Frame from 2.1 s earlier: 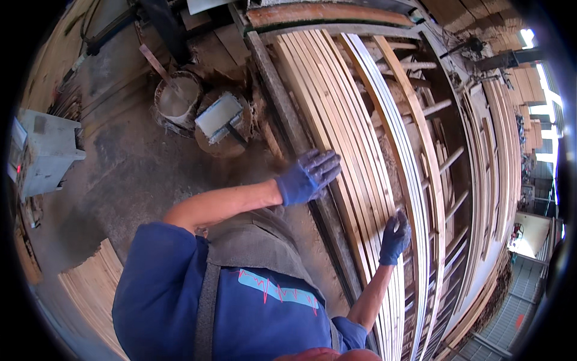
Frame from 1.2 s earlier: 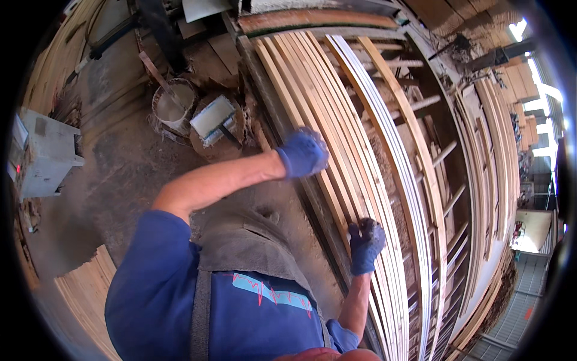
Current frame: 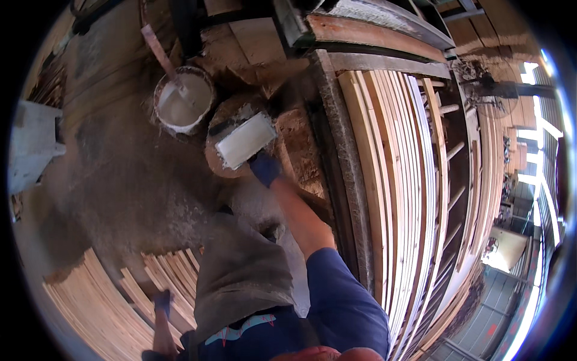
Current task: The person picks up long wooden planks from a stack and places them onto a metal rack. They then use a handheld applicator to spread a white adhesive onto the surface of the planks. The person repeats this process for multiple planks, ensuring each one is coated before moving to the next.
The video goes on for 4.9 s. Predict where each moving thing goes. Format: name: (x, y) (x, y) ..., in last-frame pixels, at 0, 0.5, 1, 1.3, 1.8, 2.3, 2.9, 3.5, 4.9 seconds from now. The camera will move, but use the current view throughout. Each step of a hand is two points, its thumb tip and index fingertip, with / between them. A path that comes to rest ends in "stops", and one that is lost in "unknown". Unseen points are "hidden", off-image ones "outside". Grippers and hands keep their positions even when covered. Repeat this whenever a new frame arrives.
teal box-shaped glue applicator: (245, 141) (299, 168) (411, 328) (398, 335) (419, 290) (423, 90) (426, 219) (421, 221) (404, 134)
long narrow wooden plank: (379, 190) (379, 190) (365, 250) (367, 256) (364, 223) (369, 192) (362, 196) (366, 177) (366, 177)
left hand: (172, 289)/(174, 292) (183, 233)/(188, 236) (381, 218)/(386, 206) (385, 215)/(387, 200) (386, 210)/(377, 206) (354, 83)/(360, 76) (345, 57)/(343, 56) (354, 45)/(350, 54) (310, 229)/(310, 231)
right hand: (250, 154)/(253, 151) (298, 202)/(303, 191) (404, 332)/(401, 332) (391, 340)/(390, 340) (413, 298)/(412, 295) (424, 118)/(419, 120) (421, 237)/(423, 224) (415, 241)/(414, 235) (402, 150)/(397, 145)

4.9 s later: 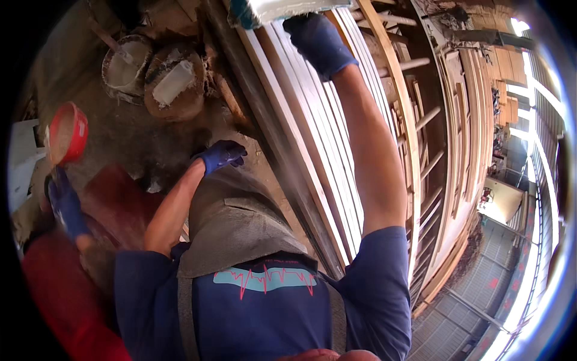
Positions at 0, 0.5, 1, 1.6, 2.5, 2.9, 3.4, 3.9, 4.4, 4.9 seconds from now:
teal box-shaped glue applicator: (284, 9) (359, 224) (359, 261) (371, 292) (371, 308) (371, 312) (382, 313) (389, 274) (388, 177) (380, 242)
long narrow wooden plank: (288, 135) (288, 135) (343, 267) (342, 262) (354, 298) (352, 299) (321, 231) stops
left hand: (235, 149)/(240, 153) (313, 273)/(311, 266) (356, 287)/(356, 285) (362, 297)/(358, 295) (362, 319)/(360, 317) (362, 325)/(362, 321) (359, 326)/(362, 320) (353, 327)/(353, 321) (312, 309)/(310, 307) (317, 314)/(314, 309)
right hand: (288, 26)/(287, 26) (357, 244)/(358, 240) (363, 266)/(362, 257) (368, 294)/(367, 288) (365, 302)/(364, 298) (368, 312)/(370, 311) (382, 317)/(380, 317) (385, 280)/(384, 275) (380, 191)/(377, 175) (378, 247)/(376, 240)

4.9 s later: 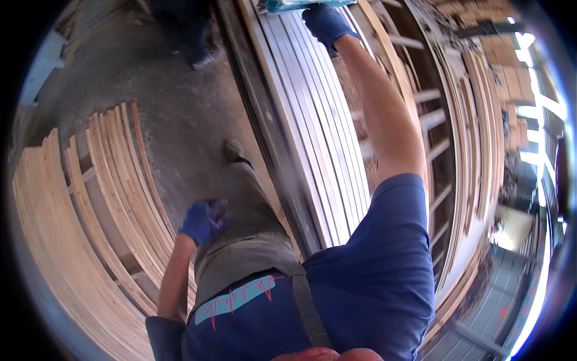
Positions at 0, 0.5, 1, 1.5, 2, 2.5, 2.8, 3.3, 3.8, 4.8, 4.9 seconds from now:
teal box-shaped glue applicator: (305, 5) (381, 222) (381, 317) (379, 335) (374, 359) outside outside outside outside stops
wide bunch of long wooden planks: (317, 126) (317, 126) (317, 126) (317, 126) (317, 126) (317, 126) (317, 126) (317, 126) (317, 126) outside outside
long narrow wooden plank: (287, 135) (287, 135) (287, 135) (287, 135) (287, 135) (287, 135) (287, 135) (287, 135) (287, 135) outside outside
left hand: (229, 215)/(226, 205) (273, 293)/(270, 283) (349, 354)/(353, 350) outside/(345, 360) outside/(321, 360) outside outside outside outside outside outside
right hand: (307, 15)/(307, 16) (377, 241)/(377, 237) (377, 325)/(379, 321) (376, 337)/(377, 333) outside/(372, 360) outside outside outside outside stops

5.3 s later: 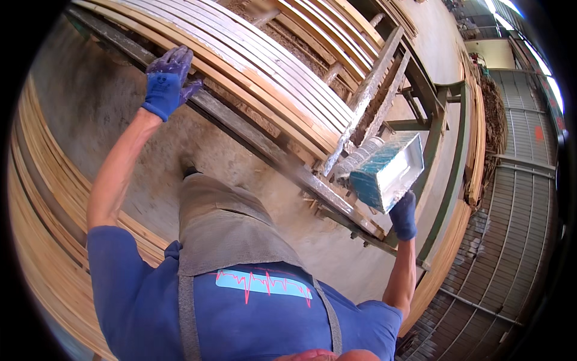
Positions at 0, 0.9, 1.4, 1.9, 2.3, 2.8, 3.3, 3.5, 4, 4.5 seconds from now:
teal box-shaped glue applicator: (383, 173) (317, 119) (361, 182) (363, 130) (299, 57) (356, 166) (247, 65) (224, 49) (168, 9) outside
long narrow wooden plank: (225, 86) (208, 84) (218, 96) (210, 94) (194, 67) (187, 65) (129, 31) (107, 19) (101, 13) hidden
left hand: (194, 76)/(191, 50) (181, 77)/(184, 57) (149, 55)/(150, 41) (151, 61)/(154, 43) (161, 59)/(156, 45) (159, 62)/(153, 49) (129, 28)/(120, 32) (103, 12)/(98, 17) (96, 6)/(95, 8) unknown
right hand: (386, 193)/(387, 185) (320, 149)/(323, 146) (363, 194)/(363, 186) (367, 148)/(366, 141) (308, 81)/(306, 69) (357, 186)/(358, 176) (247, 83)/(254, 74) (218, 56)/(227, 50) (157, 17)/(167, 10) (100, 2)/(105, 1)

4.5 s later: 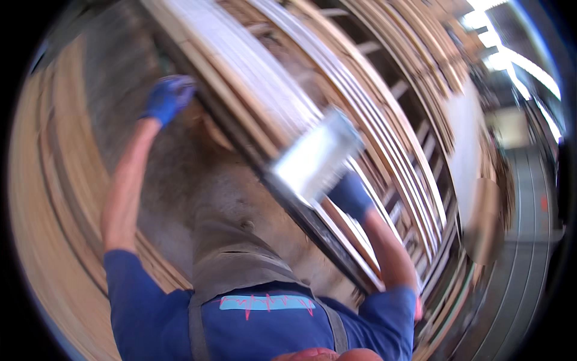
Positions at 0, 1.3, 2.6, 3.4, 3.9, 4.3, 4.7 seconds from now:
teal box-shaped glue applicator: (316, 158) (412, 254) (159, 5) (237, 125) (146, 2) outside outside
long narrow wooden plank: (234, 108) (223, 140) (156, 74) (130, 38) (115, 5) outside outside
left hand: (185, 86)/(186, 80) (169, 60)/(160, 62) (124, 20)/(122, 22) (117, 27)/(120, 19) outside outside unknown
right hand: (315, 179)/(316, 176) (394, 270)/(396, 264) (163, 12)/(171, 14) (238, 150)/(251, 143) (144, 12)/(157, 7) outside outside

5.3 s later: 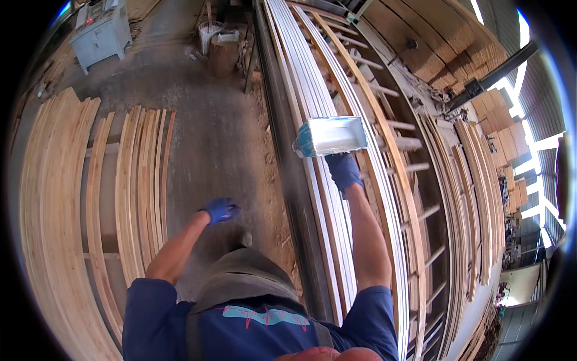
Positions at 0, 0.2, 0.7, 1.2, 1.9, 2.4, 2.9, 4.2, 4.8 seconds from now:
teal box-shaped glue applicator: (332, 136) (322, 95) (296, 40) (273, 3) (238, 31) (233, 42) (227, 35) (227, 35) hidden
narrow bunch of white-coated planks: (374, 171) (374, 171) (374, 171) (374, 171) (374, 171) (374, 171) (374, 171) (374, 171) (316, 45)
left hand: (238, 212)/(238, 207) (187, 200)/(187, 204) (160, 169)/(163, 176) (170, 93)/(171, 98) (165, 73)/(169, 77) (165, 70)/(167, 73) (179, 56)/(181, 62) outside (287, 15)/(295, 14)
right hand: (330, 152)/(333, 147) (311, 103)/(315, 103) (289, 43)/(290, 50) (269, 5)/(272, 8) (235, 32)/(236, 34) (230, 43)/(231, 45) outside (305, 20)/(306, 24) (306, 39)/(301, 44)

